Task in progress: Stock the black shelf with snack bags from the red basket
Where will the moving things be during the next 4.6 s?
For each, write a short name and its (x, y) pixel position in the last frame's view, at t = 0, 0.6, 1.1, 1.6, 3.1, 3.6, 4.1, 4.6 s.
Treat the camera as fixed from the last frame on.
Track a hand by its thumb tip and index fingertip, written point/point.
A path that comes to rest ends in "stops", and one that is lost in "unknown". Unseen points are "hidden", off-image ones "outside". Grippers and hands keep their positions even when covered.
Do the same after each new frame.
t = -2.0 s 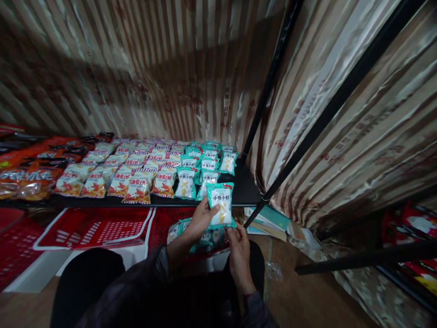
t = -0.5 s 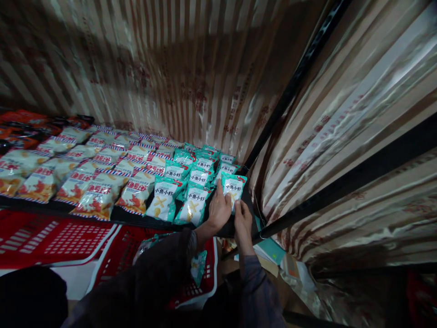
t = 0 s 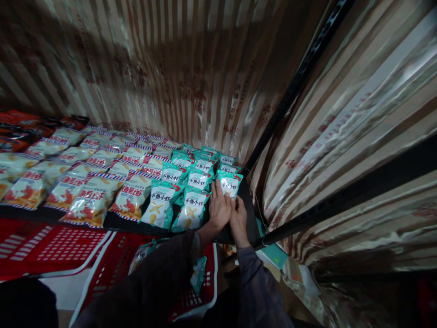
right hand: (233, 198)/(233, 195) (230, 197)/(231, 191) (241, 178)/(238, 178) unknown

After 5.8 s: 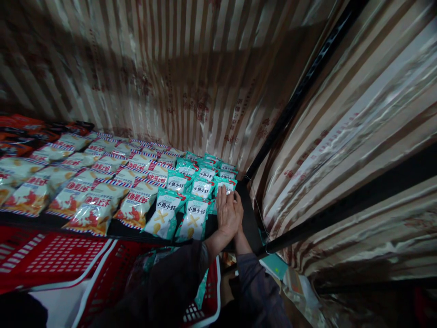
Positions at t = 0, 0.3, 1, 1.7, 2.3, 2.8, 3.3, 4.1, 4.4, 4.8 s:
teal and white snack bag: (193, 220) (193, 220) (193, 220) (198, 213) (198, 211) (198, 211) (196, 210) (196, 217) (195, 216) (197, 211)

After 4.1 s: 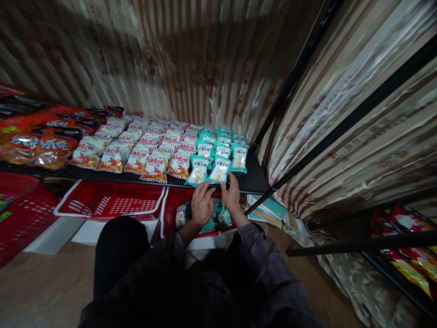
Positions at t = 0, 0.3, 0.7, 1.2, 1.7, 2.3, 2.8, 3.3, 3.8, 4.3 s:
teal and white snack bag: (199, 170) (199, 170) (201, 168) (202, 165) (202, 165) (201, 165) (201, 165) (201, 165) stops
left hand: (209, 196)/(215, 189) (200, 188)/(201, 177) (200, 182)/(202, 175) (199, 176)/(202, 170) (199, 178)/(201, 169) (200, 181)/(199, 170) (201, 183)/(200, 171) (205, 178)/(206, 166) (206, 177)/(203, 163) (205, 177)/(201, 163)

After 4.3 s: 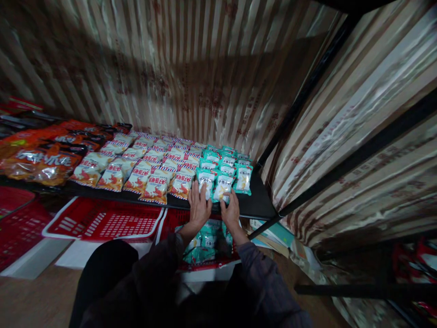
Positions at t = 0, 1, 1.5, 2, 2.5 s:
left hand: (208, 199)/(205, 185) (209, 201)/(204, 186) (213, 191)/(203, 176) (213, 188)/(204, 173) (213, 187)/(204, 174)
right hand: (223, 200)/(223, 196) (225, 200)/(226, 197) (219, 193)/(227, 183) (222, 191)/(233, 180) (219, 191)/(230, 179)

